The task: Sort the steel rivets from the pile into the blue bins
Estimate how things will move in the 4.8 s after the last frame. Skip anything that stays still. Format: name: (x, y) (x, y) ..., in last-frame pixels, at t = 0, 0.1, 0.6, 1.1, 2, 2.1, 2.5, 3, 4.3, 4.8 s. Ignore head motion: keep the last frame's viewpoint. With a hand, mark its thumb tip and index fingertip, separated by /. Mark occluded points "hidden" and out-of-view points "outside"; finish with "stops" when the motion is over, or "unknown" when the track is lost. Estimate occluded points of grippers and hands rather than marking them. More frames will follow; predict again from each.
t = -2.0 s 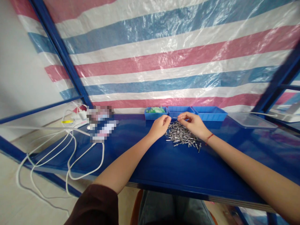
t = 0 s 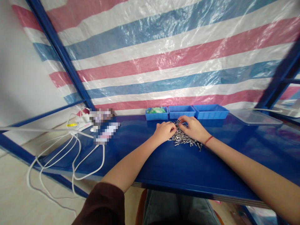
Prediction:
steel rivet: hidden hidden (175, 118) (177, 121) (176, 120) (176, 120) (176, 120) (179, 104) hidden hidden
left hand: (176, 129)/(176, 131) (175, 129)/(175, 131) (174, 120)/(176, 120) (178, 123)/(179, 123) (177, 121)/(175, 121) (176, 121)/(174, 120) (174, 118)/(173, 121) (161, 119)/(164, 119) (174, 130)/(174, 131) (172, 124)/(173, 126)
right hand: (180, 124)/(177, 121) (180, 124)/(177, 121) (176, 120)/(175, 122) (177, 119)/(176, 122) (180, 121)/(177, 121) (180, 121)/(177, 121) (178, 121)/(175, 123) (180, 105)/(181, 107) (179, 123)/(177, 127) (179, 122)/(177, 123)

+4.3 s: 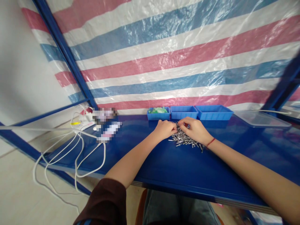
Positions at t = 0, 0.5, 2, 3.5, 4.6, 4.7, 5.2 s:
steel rivet: hidden hidden (178, 121) hidden (180, 121) (180, 120) (184, 105)
left hand: (176, 131)/(175, 132) (174, 125)/(175, 126) (179, 122)/(179, 125) (173, 125)/(173, 127) (183, 124)/(181, 123) (182, 123)/(181, 122) (163, 120)/(166, 119)
right hand: (181, 124)/(179, 128) (181, 123)/(179, 124) (179, 121)/(179, 123) (181, 125)/(180, 125) (181, 121)/(180, 122) (182, 121)/(181, 121) (185, 105)/(185, 108)

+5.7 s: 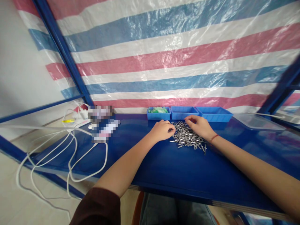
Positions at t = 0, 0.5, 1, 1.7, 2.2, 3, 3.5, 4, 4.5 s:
steel rivet: hidden hidden hidden hidden (178, 121) (178, 121) (188, 109) hidden hidden
left hand: (174, 130)/(174, 131) (178, 132)/(176, 132) (177, 131)/(175, 133) (172, 125)/(171, 124) (178, 122)/(176, 123) (175, 120)/(176, 121) (170, 118)/(171, 119) (174, 128)/(176, 128) (177, 128)/(175, 129)
right hand: (186, 120)/(184, 120) (186, 119)/(184, 120) (182, 124)/(179, 125) (180, 126)/(177, 127) (177, 125)/(177, 129) (180, 121)/(179, 124) (188, 109)/(188, 112) (184, 119)/(182, 117) (180, 127)/(178, 127)

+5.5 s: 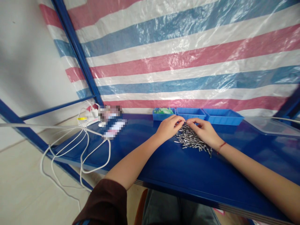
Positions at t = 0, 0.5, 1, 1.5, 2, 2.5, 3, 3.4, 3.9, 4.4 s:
left hand: (183, 123)/(185, 122) (180, 126)/(183, 123) (181, 132)/(181, 130) (181, 131)/(181, 129) (180, 129)/(182, 130) (180, 131)/(182, 130) (171, 128)/(176, 130) (178, 135)/(177, 134) (174, 121)/(175, 124) (172, 119)/(173, 121)
right hand: (187, 122)/(185, 124) (188, 121)/(187, 122) (193, 115)/(193, 112) (193, 125)/(190, 125) stops

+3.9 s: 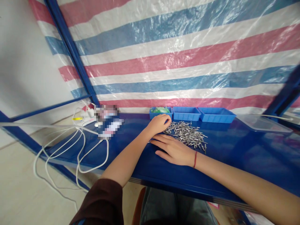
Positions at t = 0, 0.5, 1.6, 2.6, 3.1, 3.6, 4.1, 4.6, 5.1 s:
steel rivet: (150, 142) hidden (178, 119) (187, 110) hidden hidden hidden hidden hidden
left hand: (170, 120)/(171, 123) (168, 118)/(169, 120) (181, 121)/(180, 122) (177, 118)/(174, 117) (167, 124)/(171, 123) (174, 132)/(176, 131) (177, 131)/(175, 132) (181, 126)/(180, 127) (184, 126)/(180, 123)
right hand: (156, 152)/(149, 144) (152, 148)/(151, 152) (177, 117)/(178, 120) (189, 108)/(186, 112) (191, 109)/(191, 108) (194, 118)/(192, 117) (189, 122)/(186, 120) (182, 122)/(180, 124) (180, 120)/(181, 123)

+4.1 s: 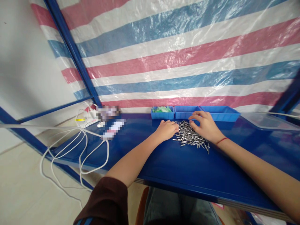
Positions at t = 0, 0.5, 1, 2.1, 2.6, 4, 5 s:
steel rivet: hidden (182, 121) (182, 121) (188, 113) hidden hidden hidden
left hand: (179, 130)/(177, 131) (183, 126)/(182, 126) (186, 125)/(182, 123) (179, 119)/(177, 114) (168, 123)/(172, 124) (180, 132)/(181, 134) (183, 121)/(181, 122)
right hand: (191, 121)/(188, 119) (184, 122)/(182, 124) (182, 119)/(182, 122) (191, 114)/(190, 116) (189, 106)/(190, 106) (185, 120)/(184, 121) (183, 121)/(180, 123)

